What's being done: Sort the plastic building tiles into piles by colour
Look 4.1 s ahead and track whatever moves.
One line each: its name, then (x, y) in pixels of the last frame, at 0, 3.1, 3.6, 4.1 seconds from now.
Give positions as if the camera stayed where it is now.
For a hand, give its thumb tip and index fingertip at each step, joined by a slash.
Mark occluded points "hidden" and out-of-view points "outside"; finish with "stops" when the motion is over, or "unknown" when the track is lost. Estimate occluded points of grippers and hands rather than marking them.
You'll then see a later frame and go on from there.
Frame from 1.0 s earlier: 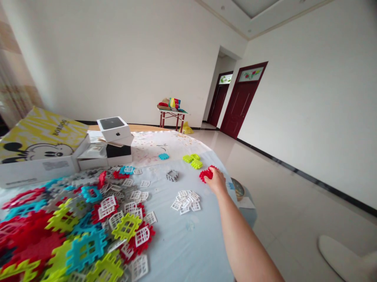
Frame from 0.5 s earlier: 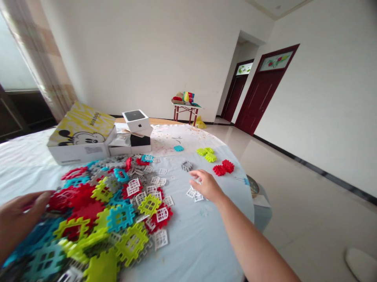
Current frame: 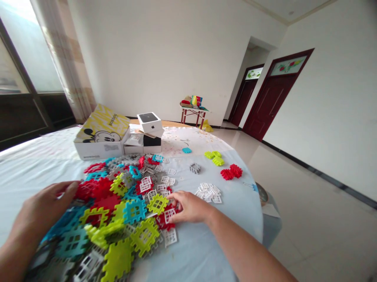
red window-frame tile: (170, 195) (227, 170) (226, 171) (208, 170)
right hand: (170, 223)/(166, 200) (222, 170)/(227, 163) (227, 172)/(232, 166) (220, 169)/(215, 170)

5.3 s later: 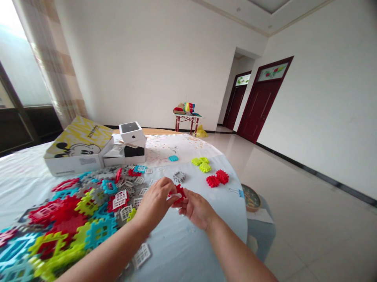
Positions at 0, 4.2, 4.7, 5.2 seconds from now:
left hand: (178, 196)/(176, 196) outside outside outside
right hand: (185, 189)/(177, 193) outside/(44, 280) outside outside/(4, 277)

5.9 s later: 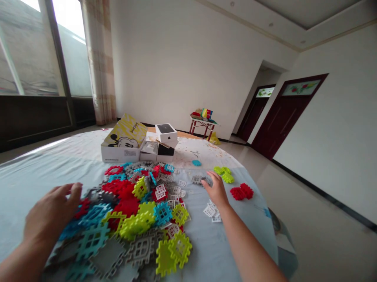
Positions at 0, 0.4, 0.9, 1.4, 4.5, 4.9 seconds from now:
right hand: (204, 181)/(206, 172) (200, 184)/(201, 174) (198, 179)/(198, 170) (181, 195)/(178, 187) (186, 237)/(180, 233) (187, 227)/(182, 225)

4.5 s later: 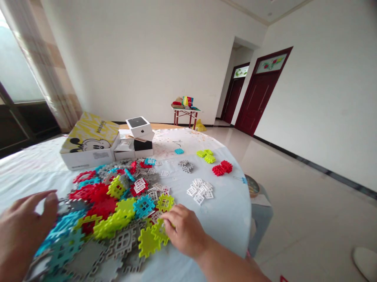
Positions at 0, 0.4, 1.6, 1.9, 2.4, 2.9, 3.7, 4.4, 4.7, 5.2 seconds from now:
right hand: (167, 221)/(160, 219) (169, 212)/(164, 212) (162, 214)/(157, 213) (161, 212)/(159, 212) (170, 206)/(164, 205) (176, 202)/(171, 203) (171, 203)/(166, 203) (177, 211)/(174, 202) (177, 216)/(173, 208) (179, 218)/(173, 215)

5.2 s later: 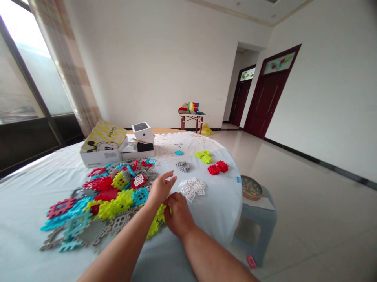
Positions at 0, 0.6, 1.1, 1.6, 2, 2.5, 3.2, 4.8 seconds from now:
left hand: (175, 177)/(174, 172) (137, 181)/(139, 178) (138, 183)/(140, 180) (138, 177)/(135, 183) (162, 170)/(162, 171) (155, 171)/(156, 169) (139, 197)/(140, 191) (166, 150)/(164, 153)
right hand: (168, 208)/(163, 206) (171, 198)/(164, 196) (166, 202)/(159, 200) (167, 201)/(161, 199) (164, 203)/(159, 201) (169, 199)/(164, 197) (166, 202)/(161, 199) (161, 204)/(157, 200)

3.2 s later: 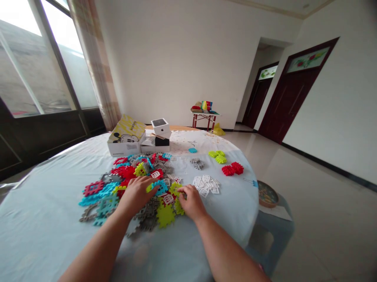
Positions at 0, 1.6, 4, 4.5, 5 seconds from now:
solid red tile: hidden hidden (171, 162) (221, 164) (229, 167)
left hand: (159, 187)/(159, 182) (181, 146)/(179, 149) (168, 159)/(166, 158) (219, 159)/(214, 162) (212, 156)/(209, 159)
right hand: (182, 195)/(177, 192) (177, 196)/(173, 192) (178, 198)/(173, 193) (175, 198)/(172, 187) unknown

